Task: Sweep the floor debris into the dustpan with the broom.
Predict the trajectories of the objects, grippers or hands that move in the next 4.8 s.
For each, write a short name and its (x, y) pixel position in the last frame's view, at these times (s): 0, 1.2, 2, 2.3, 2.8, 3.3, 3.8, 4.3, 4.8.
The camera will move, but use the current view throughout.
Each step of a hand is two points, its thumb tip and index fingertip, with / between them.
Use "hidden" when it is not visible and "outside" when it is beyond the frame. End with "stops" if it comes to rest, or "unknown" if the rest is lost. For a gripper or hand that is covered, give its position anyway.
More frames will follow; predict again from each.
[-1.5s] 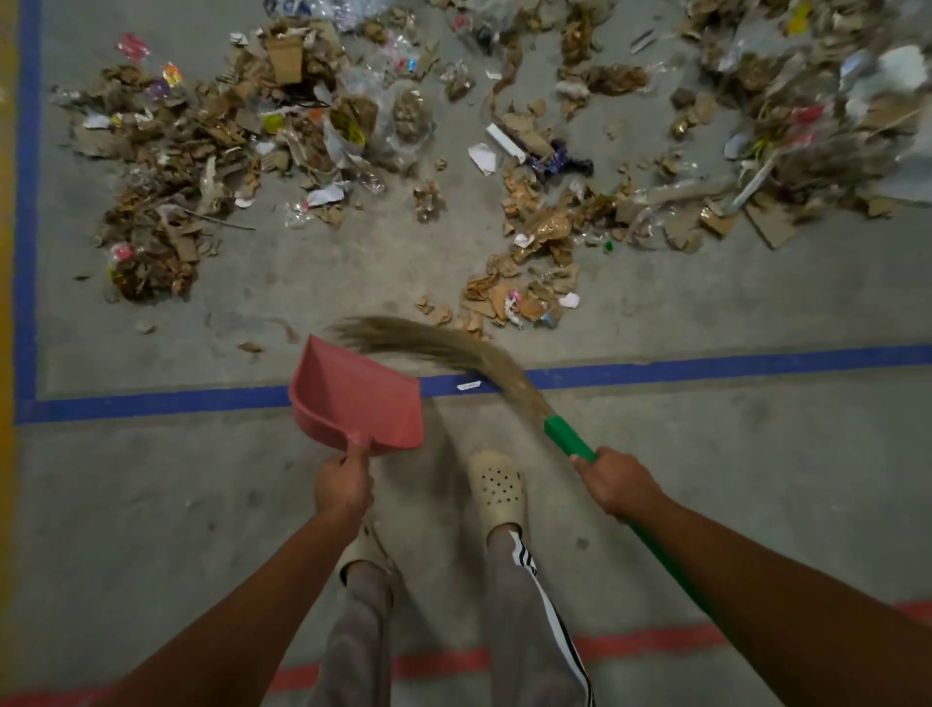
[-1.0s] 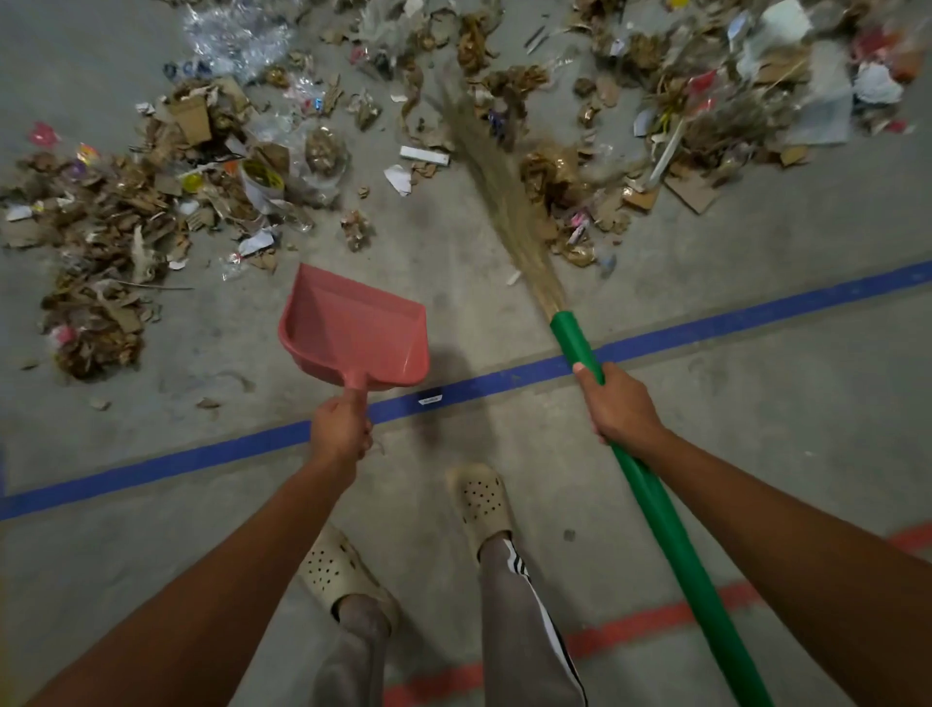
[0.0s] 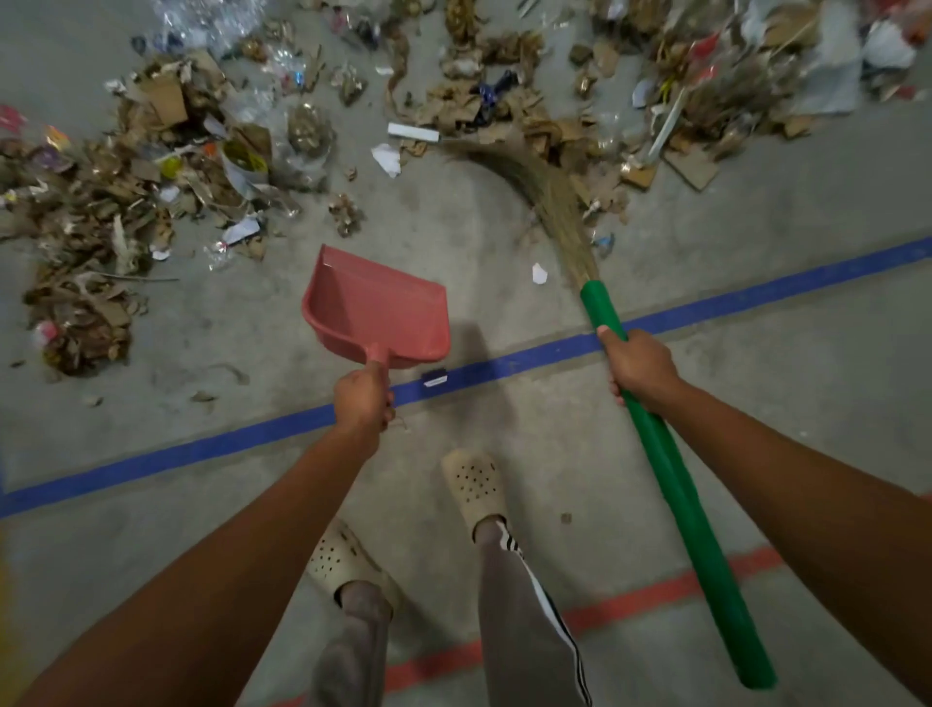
pink plastic dustpan: (376, 312) outside outside (48, 506) (41, 509) outside outside outside outside
grass broom with green handle: (597, 303) (84, 469) (158, 351) (160, 459) (259, 386) (57, 397) outside (120, 316) (101, 220)
pile of cardboard and plastic debris: (466, 124) outside (36, 172) (80, 172) (116, 165) outside outside outside outside
left hand: (380, 347)/(389, 381) outside/(4, 581) (5, 474)/(24, 499) (52, 523)/(119, 538) (71, 529)/(99, 552) outside outside outside outside
right hand: (607, 326)/(613, 358) (97, 484)/(136, 479) (172, 386)/(207, 401) (178, 487)/(217, 476) (270, 398)/(300, 425) (84, 425)/(124, 438) outside/(12, 482) (128, 346)/(150, 353) (108, 277)/(123, 284)

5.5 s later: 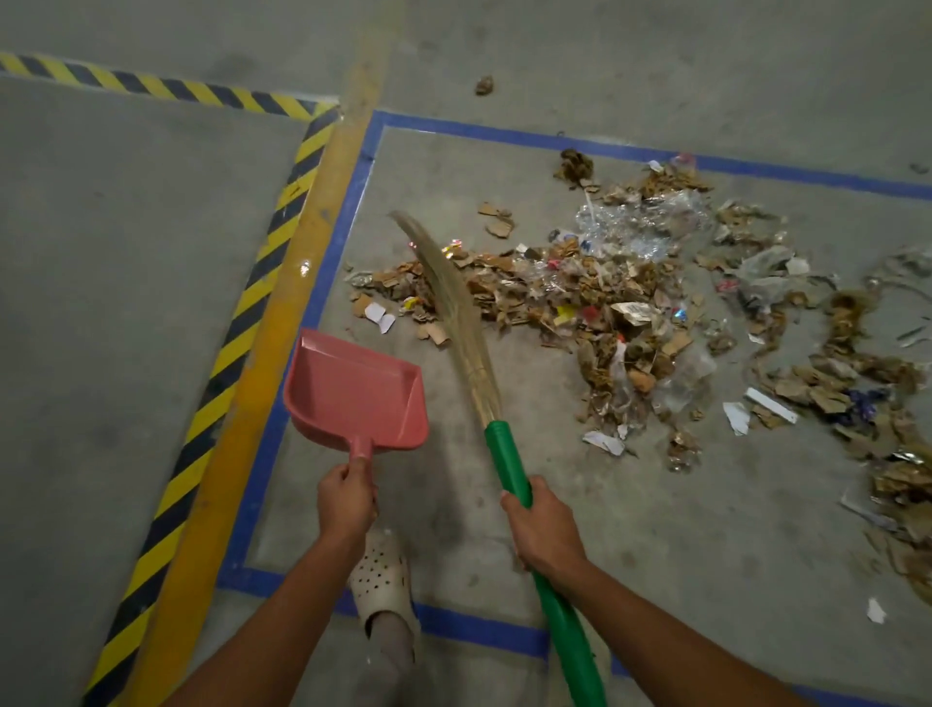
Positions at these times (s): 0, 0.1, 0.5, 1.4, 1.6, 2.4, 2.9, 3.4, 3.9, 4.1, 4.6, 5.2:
pink plastic dustpan: (357, 396) (326, 390) (257, 363) (494, 378) (552, 384) (550, 410) (525, 464) (533, 436) (428, 420) (412, 414) (458, 398) (374, 301)
grass broom with green handle: (501, 437) (456, 425) (363, 400) (638, 461) (711, 485) (702, 534) (698, 613) (746, 566) (540, 531) (543, 520) (668, 520) (497, 397)
pile of cardboard and plastic debris: (648, 306) (648, 306) (648, 306) (718, 343) (818, 373) (921, 397) (863, 401) (901, 396) (820, 374) (789, 371) (806, 365) (755, 300)
left hand: (363, 457)/(370, 477) (332, 448)/(341, 470) (259, 405)/(259, 446) (471, 436)/(472, 454) (524, 444)/(526, 462) (533, 466)/(529, 492) (518, 498)/(498, 536) (524, 480)/(507, 517) (421, 459)/(412, 510) (407, 455)/(390, 501) (441, 452)/(434, 483) (359, 351)/(356, 389)
right hand: (502, 490)/(513, 492) (459, 468)/(473, 475) (366, 426)/(385, 437) (627, 481)/(616, 504) (699, 509)/(683, 527) (703, 583)/(693, 597) (694, 644)/(689, 669) (741, 618)/(729, 638) (545, 570)/(552, 587) (545, 549)/(549, 573) (653, 560)/(646, 576) (493, 436)/(498, 454)

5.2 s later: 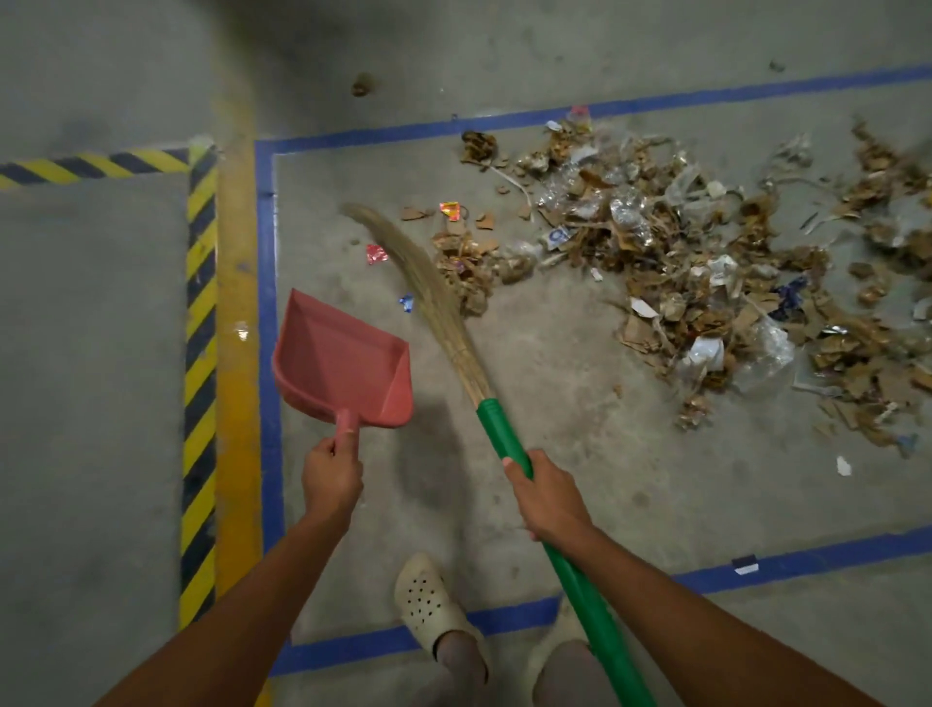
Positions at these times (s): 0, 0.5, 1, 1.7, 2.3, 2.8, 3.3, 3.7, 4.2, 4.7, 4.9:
pink plastic dustpan: (342, 364) (286, 380) (374, 311) (412, 223) (257, 212) (254, 220) (391, 222) (459, 220) (417, 174) (247, 62) (224, 37)
grass broom with green handle: (494, 417) (439, 392) (559, 359) (604, 305) (368, 275) (399, 308) (539, 339) (596, 342) (535, 290) (373, 139) (351, 111)
pile of cardboard and plastic debris: (699, 262) (629, 258) (675, 237) (746, 175) (594, 152) (594, 187) (679, 220) (748, 212) (723, 180) (689, 258) (689, 258)
left hand: (346, 419)/(356, 456) (296, 422)/(296, 458) (371, 358)/(374, 388) (403, 267)/(402, 306) (250, 249)/(241, 288) (247, 248)/(235, 288) (371, 267)/(368, 284) (437, 264)/(432, 285) (393, 223)/(391, 245) (237, 104)/(232, 137) (218, 80)/(211, 109)
right hand: (503, 457)/(512, 469) (441, 420)/(451, 434) (547, 388)/(539, 405) (584, 339)/(575, 359) (350, 307)/(359, 327) (389, 330)/(397, 347) (523, 357)/(519, 376) (579, 373)/(574, 390) (515, 324)/(515, 345) (347, 170)/(354, 193) (325, 137)/(333, 167)

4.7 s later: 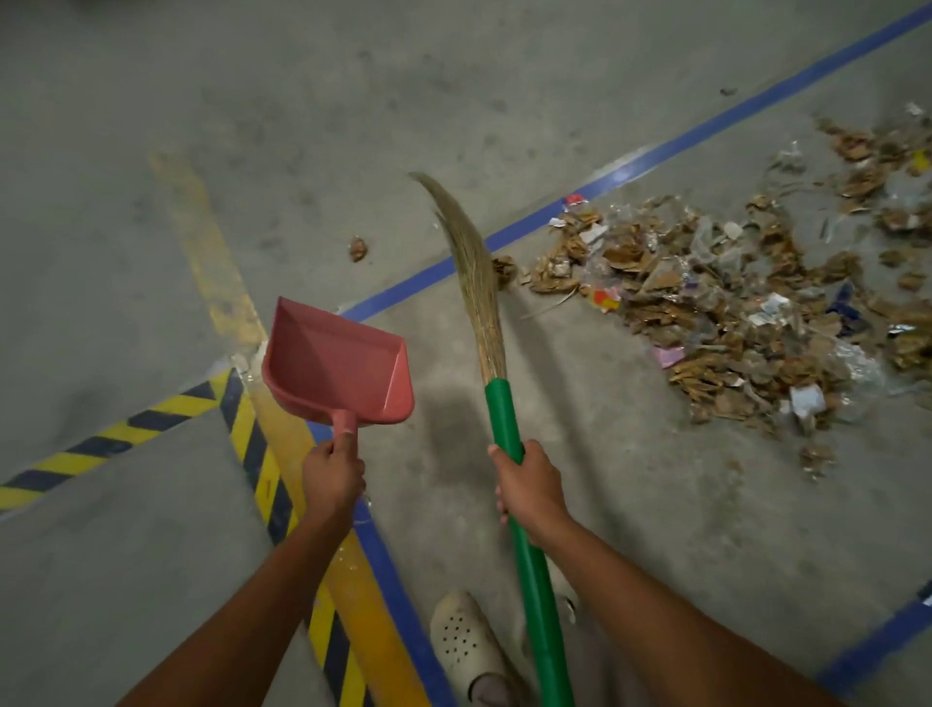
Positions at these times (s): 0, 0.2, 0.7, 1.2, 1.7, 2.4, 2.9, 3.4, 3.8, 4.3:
pink plastic dustpan: (338, 367) (300, 347) (264, 284) (272, 254) (350, 250) (483, 243) (589, 265) (616, 226) (555, 190) (507, 154)
grass broom with green handle: (499, 396) (453, 366) (405, 311) (366, 316) (494, 348) (634, 376) (737, 407) (726, 359) (623, 283) (567, 260)
pile of cardboard and plastic debris: (743, 299) (743, 299) (743, 299) (570, 228) (640, 260) (762, 281) (822, 283) (870, 262) (813, 232) (755, 224)
left hand: (346, 416)/(352, 452) (310, 394)/(317, 430) (266, 347)/(272, 366) (259, 304)/(258, 322) (327, 295)/(319, 309) (448, 285)/(441, 302) (552, 306)/(541, 325) (589, 261)/(568, 288) (535, 218)/(519, 245) (479, 186)/(470, 202)
right hand: (492, 445)/(502, 460) (446, 410)/(458, 431) (406, 337)/(418, 369) (354, 335)/(371, 353) (473, 362)/(475, 385) (616, 389)/(604, 410) (709, 424)/(695, 445) (704, 380)/(692, 403) (607, 302)/(603, 324) (555, 267)/(556, 290)

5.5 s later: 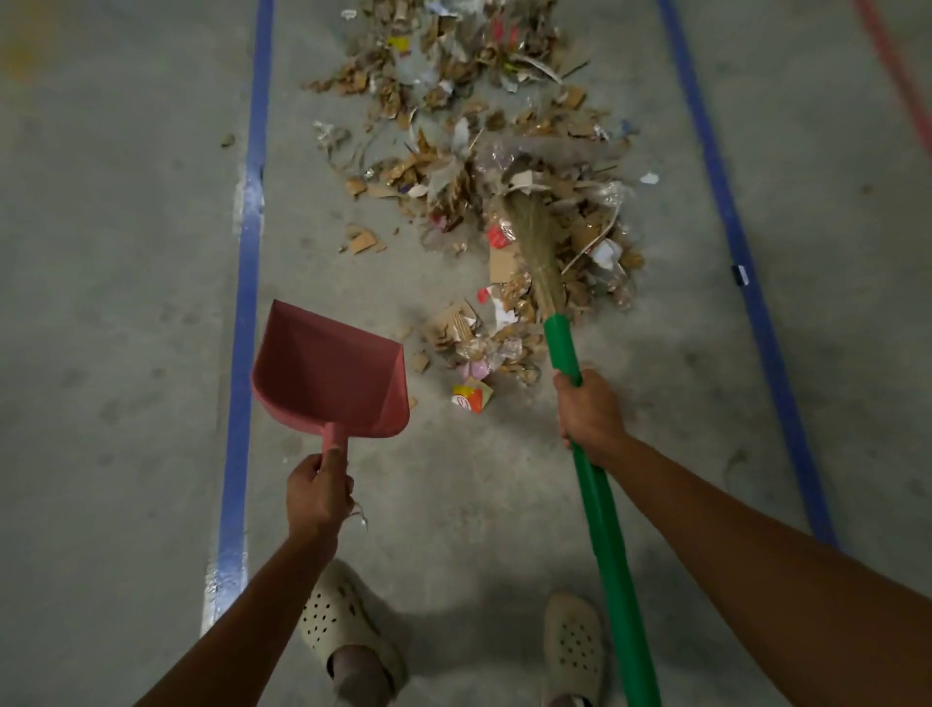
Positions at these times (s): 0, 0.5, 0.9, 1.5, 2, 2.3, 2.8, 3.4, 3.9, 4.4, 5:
pink plastic dustpan: (331, 375) (285, 437) (276, 417) (208, 335) (72, 267) (142, 248) (227, 134) (194, 78) (44, 88) (56, 79) outside
grass broom with green handle: (559, 334) (480, 468) (527, 437) (462, 338) (307, 307) (361, 308) (428, 209) (336, 159) (173, 149) (273, 162) (185, 34)
pile of cardboard and plastic debris: (502, 182) (514, 204) (494, 223) (445, 143) (391, 96) (426, 129) (457, 71) (390, 11) (322, 1) (328, 9) outside
left hand: (339, 446)/(348, 466) (300, 463)/(320, 506) (286, 454)/(288, 499) (218, 377)/(217, 422) (79, 307)/(98, 357) (140, 291)/(146, 321) (218, 179)/(218, 204) (184, 106)/(179, 148) (37, 111)/(43, 149) (47, 101)/(53, 139) (54, 6)/(59, 51)
right hand: (558, 370)/(563, 392) (497, 514)/(516, 524) (529, 464)/(551, 484) (463, 376)/(475, 399) (304, 336)/(331, 354) (354, 324)/(370, 350) (419, 226)/(425, 261) (322, 186)/(327, 208) (161, 168)/(181, 190) (262, 179)/(245, 199) (167, 59)/(177, 83)

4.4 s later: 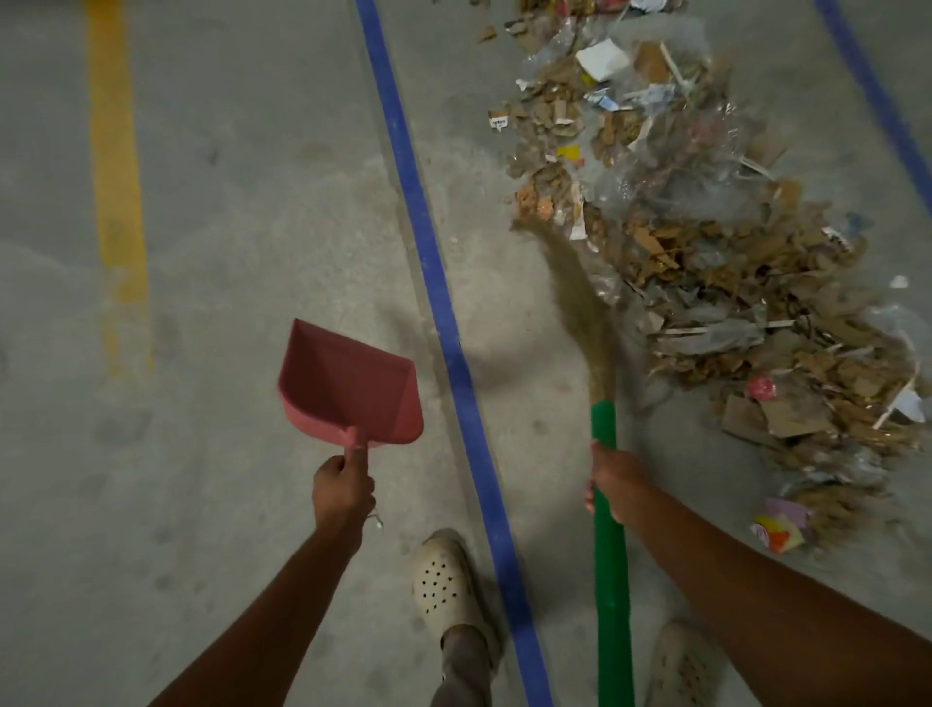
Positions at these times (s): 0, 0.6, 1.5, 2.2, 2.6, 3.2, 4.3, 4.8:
pink plastic dustpan: (351, 386) (383, 288) (449, 133) (489, 13) outside outside outside outside
grass broom with green handle: (603, 418) (560, 334) (613, 255) (645, 138) (559, 42) (446, 94) (586, 41) (563, 12)
pile of cardboard and plastic debris: (714, 255) (721, 188) (716, 194) (723, 214) (704, 215) (704, 215) (701, 217) (700, 198)
left hand: (358, 426)/(365, 466) (391, 333)/(396, 383) (436, 183)/(431, 204) (467, 56)/(452, 85) outside outside outside outside
right hand: (591, 440)/(587, 476) (562, 383)/(573, 409) (605, 274)/(602, 302) (626, 167)/(604, 191) (535, 72)/(518, 100) (440, 102)/(439, 128) (554, 49)/(539, 73) (525, 16)/(511, 40)

